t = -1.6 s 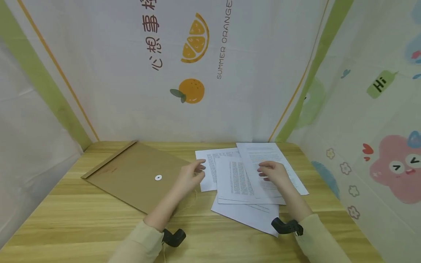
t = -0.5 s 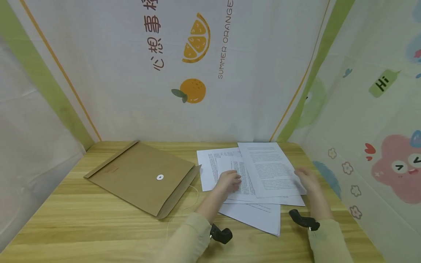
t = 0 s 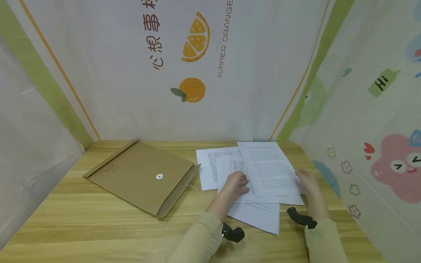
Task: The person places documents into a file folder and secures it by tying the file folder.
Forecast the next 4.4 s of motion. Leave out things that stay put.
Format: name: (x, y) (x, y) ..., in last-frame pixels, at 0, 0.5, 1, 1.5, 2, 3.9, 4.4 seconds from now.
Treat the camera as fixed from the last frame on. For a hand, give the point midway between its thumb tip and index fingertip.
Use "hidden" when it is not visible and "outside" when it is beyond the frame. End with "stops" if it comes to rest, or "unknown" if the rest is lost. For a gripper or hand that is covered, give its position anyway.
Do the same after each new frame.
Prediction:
white printed sheet: (270, 169) (267, 170) (265, 169) (263, 165) (263, 158) (246, 179) (237, 180)
left hand: (241, 175) (244, 177) (243, 182) (240, 178) (242, 176) (198, 170) (188, 174)
right hand: (297, 171) (295, 175) (295, 175) (297, 173) (286, 166) (280, 176) (271, 188)

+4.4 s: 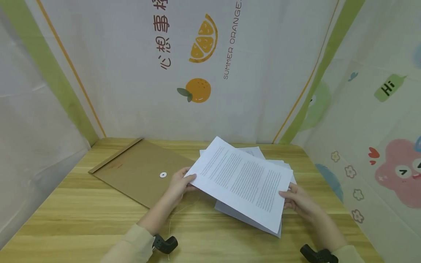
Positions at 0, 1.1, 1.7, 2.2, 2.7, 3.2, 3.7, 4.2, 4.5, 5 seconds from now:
white printed sheet: (241, 180) (229, 190) (228, 196) (224, 199) (221, 197) (219, 192) (211, 189) (201, 186) (195, 184) (186, 184)
left hand: (193, 173) (177, 185) (173, 195) (168, 189) (167, 184) (164, 186) stops
right hand: (274, 189) (263, 197) (262, 201) (259, 202) (257, 199) (254, 196) (246, 194) (235, 191) (228, 190) (214, 186)

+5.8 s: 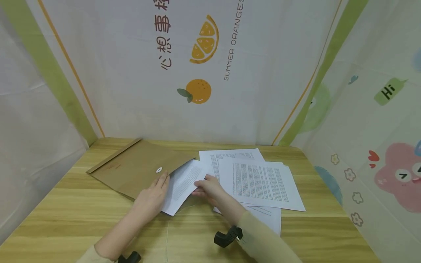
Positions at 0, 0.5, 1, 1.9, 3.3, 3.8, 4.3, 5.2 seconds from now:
white printed sheet: (179, 185) (178, 182) (176, 180) (176, 176) hidden hidden hidden hidden
left hand: (162, 185) (162, 184) (161, 185) (162, 186) (170, 196) (179, 190) (191, 179) (213, 173)
right hand: (191, 181) (184, 180) (178, 179) (175, 177) (187, 174) (208, 168) (238, 163) (286, 171)

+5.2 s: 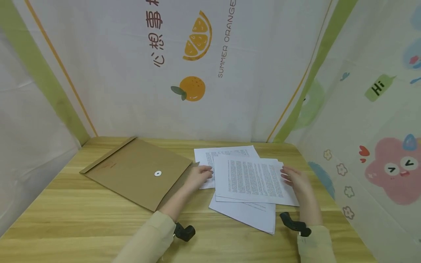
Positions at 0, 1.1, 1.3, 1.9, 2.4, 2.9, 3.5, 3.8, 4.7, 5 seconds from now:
white printed sheet: (253, 178) (253, 179) (253, 179) (254, 185) (251, 180) (244, 178) (235, 177) (230, 181) (226, 187) (226, 188)
left hand: (208, 171) (214, 169) (211, 169) (214, 175) (211, 171) (202, 167) (190, 165) (184, 165) (174, 185) (170, 191)
right hand: (281, 167) (286, 171) (288, 171) (287, 173) (283, 171) (275, 175) (268, 175) (263, 179) (259, 183) (259, 184)

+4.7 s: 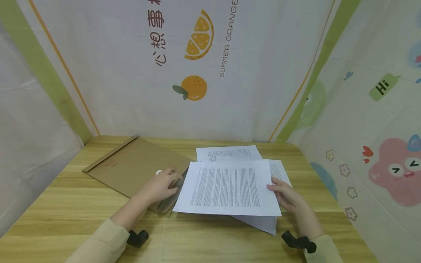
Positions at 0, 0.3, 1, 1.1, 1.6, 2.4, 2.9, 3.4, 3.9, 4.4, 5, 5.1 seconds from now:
white printed sheet: (228, 187) (228, 187) (225, 192) (225, 191) (218, 186) (213, 187) (213, 188) (210, 187) (202, 185) (189, 182) (184, 183) (182, 183)
left hand: (176, 184) (172, 191) (166, 189) (166, 187) (163, 187) (161, 186) (159, 186) (157, 185) (157, 186) (157, 183) (157, 187) (156, 187)
right hand: (261, 183) (261, 184) (260, 187) (259, 187) (256, 184) (251, 186) (251, 187) (248, 189) (236, 187) (221, 181) (209, 178) (207, 178)

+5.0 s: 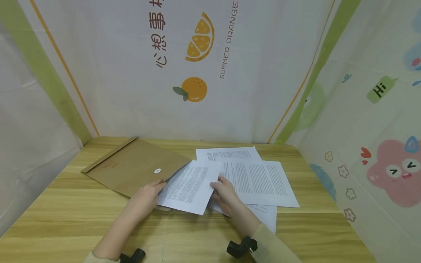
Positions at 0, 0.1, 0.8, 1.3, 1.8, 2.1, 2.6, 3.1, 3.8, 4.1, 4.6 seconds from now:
white printed sheet: (184, 185) (182, 185) (177, 183) (175, 183) (174, 183) (173, 183) (172, 182) (173, 182) (175, 185) hidden hidden
left hand: (157, 188) (156, 188) (154, 186) (155, 186) (158, 187) (160, 188) (161, 187) (161, 189) (166, 195) (167, 199) (175, 193)
right hand: (209, 180) (207, 179) (197, 177) (192, 180) (182, 178) (177, 177) (175, 176) (175, 175) (180, 174) (185, 172) (192, 169)

